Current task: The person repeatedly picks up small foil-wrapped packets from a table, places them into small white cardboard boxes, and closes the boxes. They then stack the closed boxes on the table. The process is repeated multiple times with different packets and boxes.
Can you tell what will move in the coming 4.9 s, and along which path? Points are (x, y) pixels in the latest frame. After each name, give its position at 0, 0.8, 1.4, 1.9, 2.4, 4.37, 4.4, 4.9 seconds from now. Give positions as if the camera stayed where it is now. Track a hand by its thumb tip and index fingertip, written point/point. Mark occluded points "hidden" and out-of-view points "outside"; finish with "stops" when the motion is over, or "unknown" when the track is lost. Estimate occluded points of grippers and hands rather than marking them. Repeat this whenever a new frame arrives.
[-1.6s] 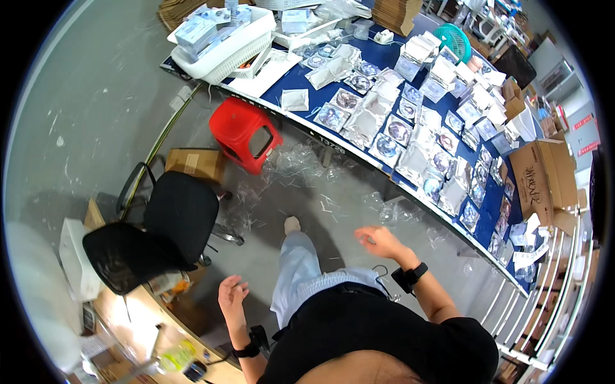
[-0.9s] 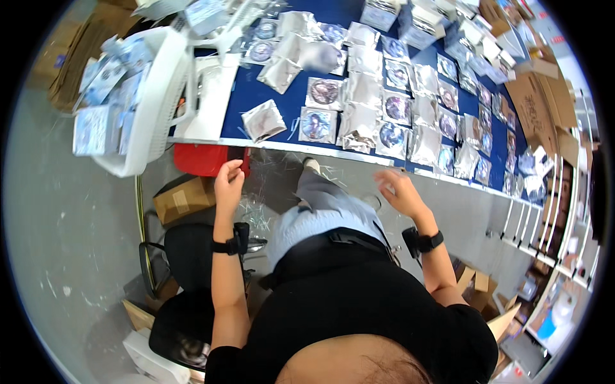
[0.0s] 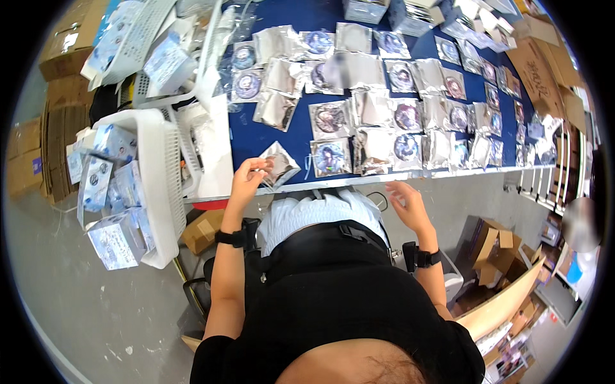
left hand: (262, 172)/(265, 163) (262, 172)/(266, 161) (293, 167)/(298, 156) (285, 172)/(289, 162) (278, 172)/(284, 163) (271, 172)/(276, 160) (278, 169)/(283, 158) (291, 163)/(296, 154)
right hand: (392, 198)/(389, 186) (391, 194)/(389, 181) (395, 203)/(394, 189) (395, 198)/(393, 186) (396, 198)/(394, 186) (371, 143)/(396, 136) (369, 143)/(395, 136) (377, 148)/(399, 140)

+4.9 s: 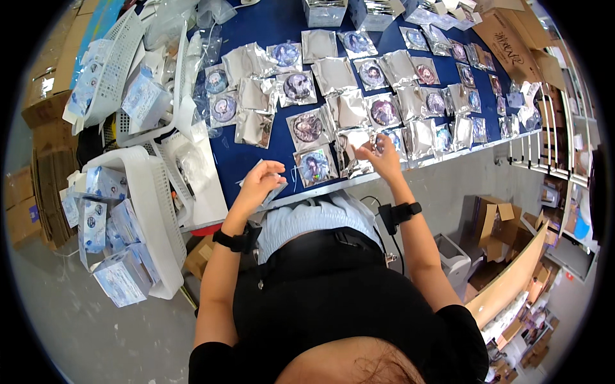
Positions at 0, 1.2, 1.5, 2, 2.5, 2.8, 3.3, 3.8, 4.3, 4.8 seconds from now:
left hand: (278, 178)/(281, 168) (247, 253)/(242, 250) (264, 255)/(256, 252) (268, 245)/(262, 242) (287, 248)/(279, 242) (287, 251)/(279, 245) (280, 251)/(273, 246) (278, 252)/(272, 244) (279, 254)/(274, 249) (280, 256)/(274, 251)
right hand: (359, 149)/(380, 137) outside outside outside outside outside outside outside outside outside

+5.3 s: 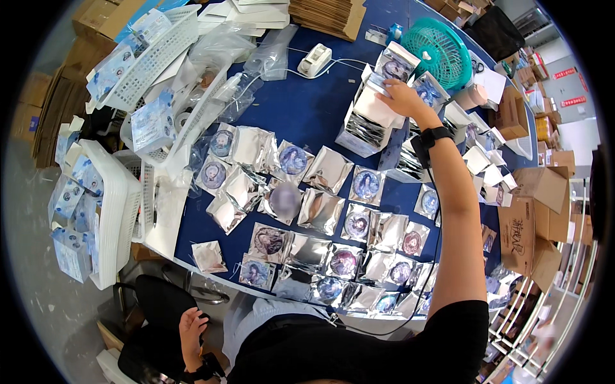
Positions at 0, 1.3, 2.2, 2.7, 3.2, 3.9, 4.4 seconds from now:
small open blue-and-white box of foil packets: (365, 132) (291, 280) (267, 323) (274, 338) (264, 336) hidden hidden
small open blue-and-white box of foil packets: (376, 108) (297, 254) (270, 284) (256, 297) (243, 303) hidden hidden
left hand: (197, 317)/(195, 309) (267, 308)/(238, 252) (229, 284)/(255, 273) (238, 273)/(279, 271) unknown
right hand: (378, 96)/(386, 95) (329, 225)/(329, 211) (285, 330)/(268, 313) (286, 348)/(269, 335) (286, 339)/(262, 317) (404, 89)/(406, 68) (396, 87)/(404, 78)

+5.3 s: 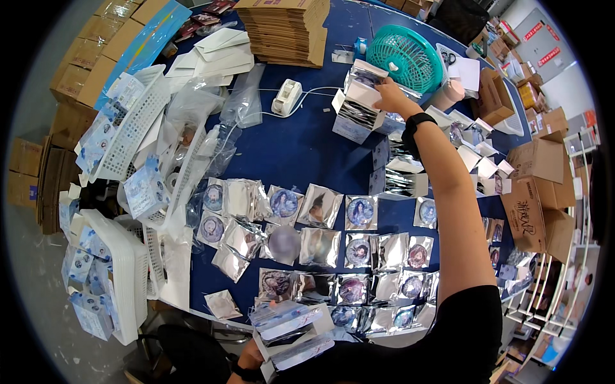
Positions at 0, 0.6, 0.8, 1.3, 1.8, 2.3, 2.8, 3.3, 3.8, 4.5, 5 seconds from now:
small open blue-and-white box of foil packets: (357, 117) (356, 117) (355, 117) (349, 111) (347, 113) (363, 154) outside outside outside outside outside
small blue-and-white box topped with a badge packet: (366, 82) (359, 81) (363, 81) (351, 76) (343, 77) (363, 90) outside outside outside outside outside
right hand: (374, 107)/(377, 91) (376, 100)/(375, 95) (368, 102)/(374, 95) (364, 100)/(372, 95) (364, 97)/(375, 96) (396, 119)/(411, 113) outside/(438, 378) outside outside outside outside

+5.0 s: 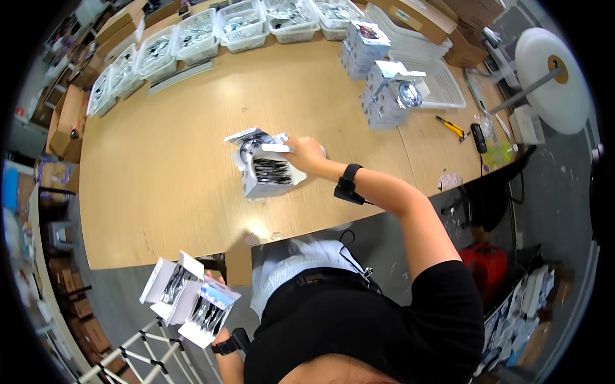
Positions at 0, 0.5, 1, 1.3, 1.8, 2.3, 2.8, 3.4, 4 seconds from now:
small open blue-and-white box of foil packets: (209, 313) (181, 239) (201, 220) (216, 220) (220, 212) (223, 209) (217, 209) stops
small open blue-and-white box of foil packets: (175, 285) (169, 207) (200, 189) (215, 186) (216, 181) (224, 183) (212, 173) stops
small open blue-and-white box of foil packets: (270, 175) (296, 171) (285, 168) stops
small blue-and-white box topped with a badge packet: (257, 148) (287, 141) (288, 133) stops
left hand: (186, 294)/(198, 275) (167, 221)/(194, 206) (182, 196)/(214, 187) (190, 194)/(219, 186) (196, 199)/(215, 193) (208, 200)/(209, 194) (201, 213)/(200, 203) (167, 207)/(167, 200) (176, 218)/(176, 214)
right hand: (281, 155)/(286, 151) (312, 160)/(312, 155) (300, 160)/(301, 145) (273, 156)/(279, 136) (223, 184)/(227, 181) (238, 181)/(239, 172) (257, 183)/(249, 173) (293, 143)/(284, 118) (321, 155)/(320, 152)

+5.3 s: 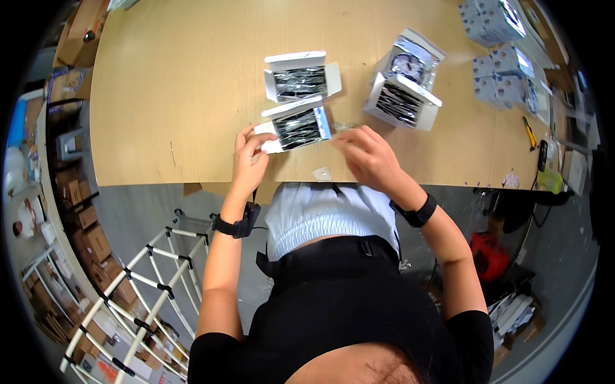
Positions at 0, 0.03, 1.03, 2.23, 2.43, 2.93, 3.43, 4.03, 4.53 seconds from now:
left hand: (263, 152)/(272, 140) (264, 151)/(273, 140) (278, 147)/(291, 132) (279, 148)/(274, 120) (279, 147)/(274, 118) (278, 147)/(276, 116) (290, 149)/(294, 142) (286, 140)/(281, 124) (283, 140)/(280, 127)
right hand: (355, 152)/(345, 142) (343, 153)/(331, 144) (331, 155)/(325, 147) (321, 148)/(315, 139) (319, 148)/(313, 139) (337, 144)/(325, 131) (337, 137)/(332, 131) (328, 139)/(326, 133) (334, 120)/(327, 116)

